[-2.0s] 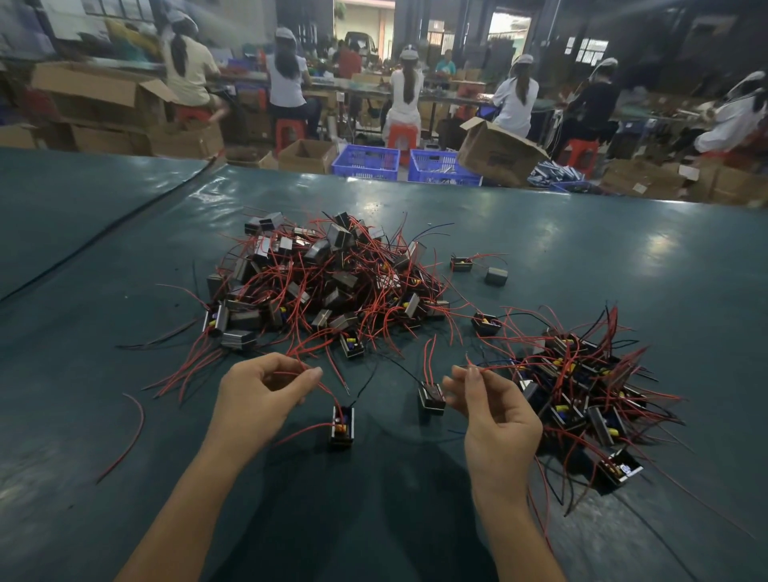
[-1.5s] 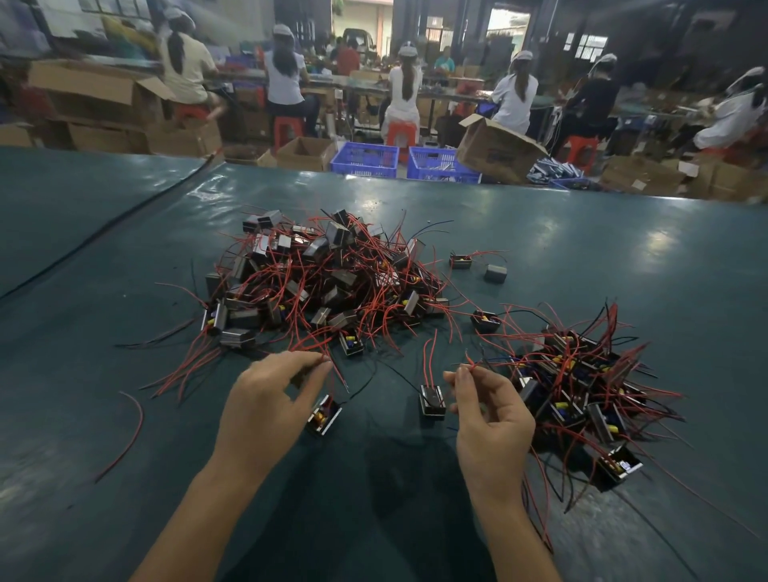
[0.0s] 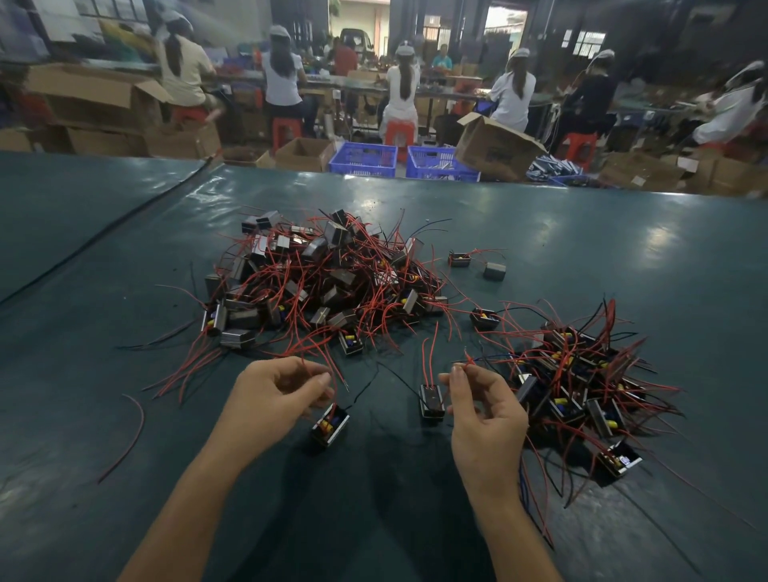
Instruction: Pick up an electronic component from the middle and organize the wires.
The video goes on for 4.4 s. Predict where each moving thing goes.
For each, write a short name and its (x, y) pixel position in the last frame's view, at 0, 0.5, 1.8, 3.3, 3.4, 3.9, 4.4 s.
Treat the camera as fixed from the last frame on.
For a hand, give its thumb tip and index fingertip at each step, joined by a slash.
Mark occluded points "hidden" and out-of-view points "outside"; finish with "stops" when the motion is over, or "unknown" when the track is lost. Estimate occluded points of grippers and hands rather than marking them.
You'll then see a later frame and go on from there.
black electronic module with red and black wires: (330, 425) (339, 442) (339, 443) (339, 443) (339, 443) (355, 439) (367, 458)
black electronic module with red and black wires: (432, 402) (431, 404) (431, 405) (432, 404) (432, 404) (427, 420) (422, 425)
left hand: (325, 378)/(330, 378) (338, 444)/(347, 428) (337, 398)/(300, 347) (356, 403)/(330, 367) (350, 405)/(336, 387) (376, 392)/(372, 387) (389, 392)/(386, 395)
right hand: (455, 372)/(454, 370) (454, 372)/(451, 370) (452, 373)/(451, 370) (454, 372)/(452, 370) (453, 372)/(451, 372) (403, 392)/(406, 387) (387, 396)/(385, 391)

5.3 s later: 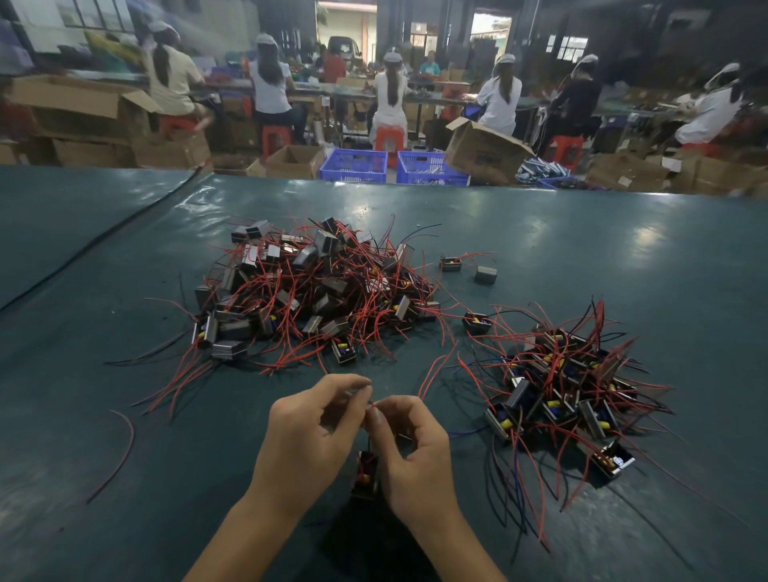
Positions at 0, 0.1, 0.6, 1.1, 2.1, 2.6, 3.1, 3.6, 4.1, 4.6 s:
left hand: (367, 393)/(370, 383) (370, 392)/(370, 388) (380, 405)/(381, 396) (380, 410)/(383, 399) (360, 403)/(349, 433) (370, 418)/(371, 415) (362, 403)/(354, 437) (371, 419)/(378, 404) (372, 427)/(368, 430) (377, 396)/(372, 431)
right hand: (368, 410)/(369, 416) (367, 411)/(368, 415) (376, 406)/(371, 409) (378, 415)/(369, 416) (359, 419)/(360, 426) (369, 420)/(367, 431) (370, 418)/(371, 428) (375, 416)/(372, 431) (370, 424)/(369, 436) (379, 414)/(377, 423)

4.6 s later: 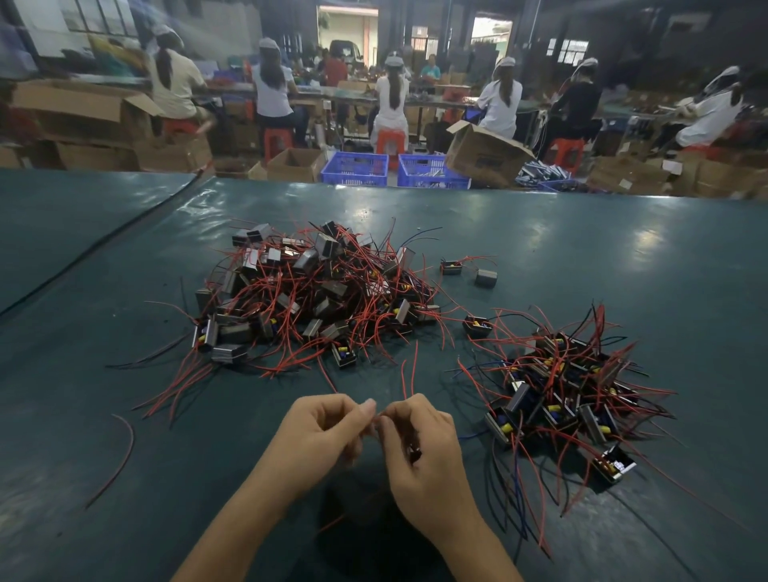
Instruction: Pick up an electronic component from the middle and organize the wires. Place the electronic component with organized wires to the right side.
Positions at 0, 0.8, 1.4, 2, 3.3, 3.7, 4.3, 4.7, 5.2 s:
black electronic module with red wires and yellow part: (343, 355) (343, 355) (343, 355) (343, 355) (343, 355) (343, 355) (343, 355) (321, 344) (336, 399)
left hand: (377, 400)/(372, 435) (367, 415)/(363, 435) (373, 420)/(359, 439) (382, 421)/(376, 420) (278, 365)/(298, 363) (280, 364)/(298, 362) (277, 365)/(286, 360) (280, 361)/(290, 363) (246, 351)/(263, 373)
right hand: (379, 418)/(377, 426) (379, 418)/(378, 426) (374, 422)/(376, 433) (385, 414)/(383, 427) (590, 278)/(580, 288) (558, 318)/(554, 315) (362, 332)/(363, 321) (320, 354)/(328, 322) (341, 405)/(329, 378)

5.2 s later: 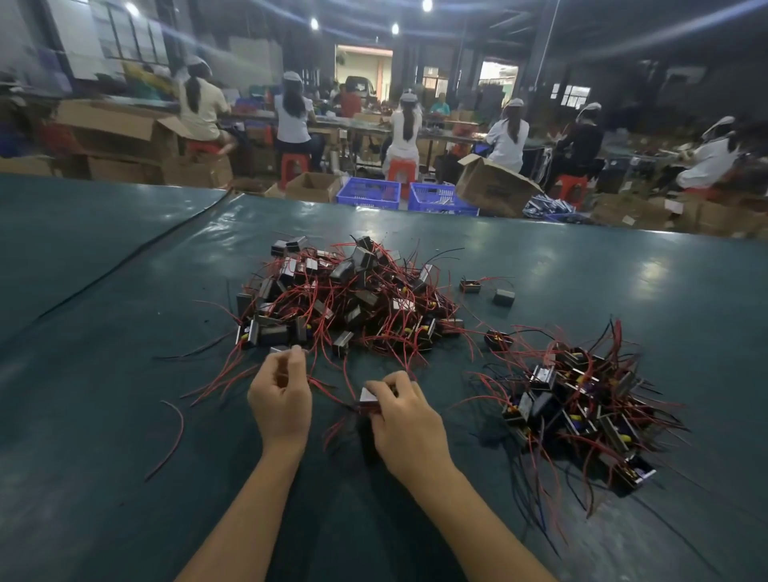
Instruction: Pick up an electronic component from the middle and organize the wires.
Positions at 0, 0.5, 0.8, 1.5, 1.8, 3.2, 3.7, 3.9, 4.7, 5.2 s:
black electronic module with red wires and yellow part: (371, 400) (413, 378) (415, 374) (348, 398) (358, 402) (389, 403) (404, 416) (405, 415) (405, 420) (404, 411)
black electronic module with red wires and yellow part: hidden (448, 416) (439, 417) (344, 441) (353, 444) (361, 469) (357, 447) (357, 447) (364, 439) (369, 434)
left hand: (293, 347)/(308, 368) (319, 350)/(337, 371) (343, 387)/(385, 368) (358, 370)/(364, 375) (372, 377)/(375, 377) (383, 370)/(403, 424) (374, 380)/(343, 377) (330, 351)/(293, 322) (406, 414)/(406, 399) (372, 375)/(370, 361)
right hand: (377, 404)/(366, 378) (409, 394)/(422, 367) (407, 388)/(424, 362) (389, 405)/(387, 370) (406, 369)/(406, 353) (409, 391)/(409, 394) (427, 385)/(423, 392) (432, 383)/(425, 391) (429, 389)/(423, 387) (417, 395)/(425, 382)

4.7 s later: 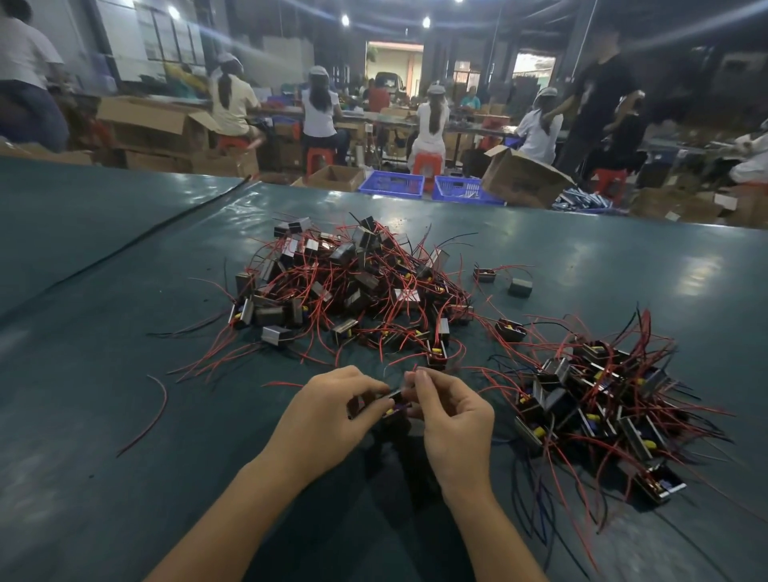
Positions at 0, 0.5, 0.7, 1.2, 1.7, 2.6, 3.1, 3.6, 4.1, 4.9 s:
black electronic module with red wires and yellow part: (391, 408) (390, 398) (388, 415) (381, 426) (376, 431) (388, 431) (394, 430) (386, 428) (389, 421) (403, 426)
black electronic module with red wires and yellow part: (344, 426) (348, 421) (351, 430) (354, 441) (354, 442) (349, 446) (346, 449) (356, 453) (362, 448) hidden
left hand: (391, 402)/(393, 386) (355, 357)/(352, 341) (366, 362)/(365, 339) (388, 380)/(383, 387) (382, 377)/(369, 390) (375, 402)/(366, 403) (362, 381)/(359, 405) (396, 399)/(396, 381) (375, 382)/(393, 386) (398, 404)/(401, 396)
right hand: (419, 376)/(412, 373) (405, 381)/(414, 368) (402, 378)/(410, 370) (382, 392)/(395, 385) (378, 398)/(373, 393) (374, 406)/(380, 407) (402, 388)/(400, 393) (394, 396)/(388, 393) (407, 388)/(409, 388) (408, 388)/(404, 392)

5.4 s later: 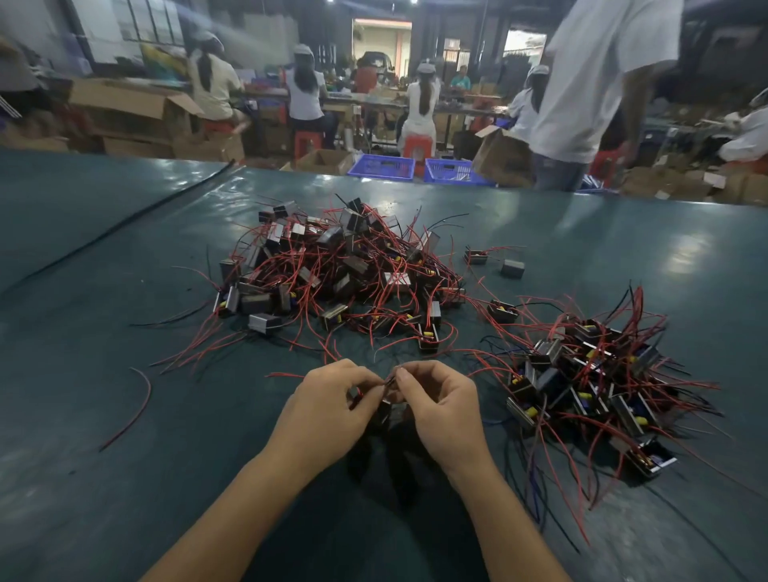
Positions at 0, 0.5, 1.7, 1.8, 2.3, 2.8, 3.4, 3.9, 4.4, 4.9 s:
black electronic module with red wires and yellow part: (391, 412) (382, 414) (379, 427) (378, 427) (368, 424) (381, 409) (369, 421) (360, 421) (359, 428) (358, 417)
black electronic module with red wires and yellow part: hidden hidden hidden hidden (331, 449) (348, 431) (337, 455) (330, 444) stops
left hand: (382, 389)/(388, 386) (380, 390)/(383, 393) (386, 389)/(386, 394) (385, 390)/(385, 395) (375, 383)/(377, 390) (381, 375)/(386, 374) (383, 389)/(385, 389) (374, 375)/(375, 380) (376, 384)/(380, 390) (371, 372)/(373, 378)
right hand: (398, 374)/(393, 374) (396, 378)/(390, 364) (390, 374)/(389, 383) (390, 376)/(388, 384) (384, 385)/(377, 382) (388, 370)/(384, 384) (391, 386)/(389, 405) (374, 383)/(377, 386) (386, 385)/(378, 383) (373, 382)/(376, 388)

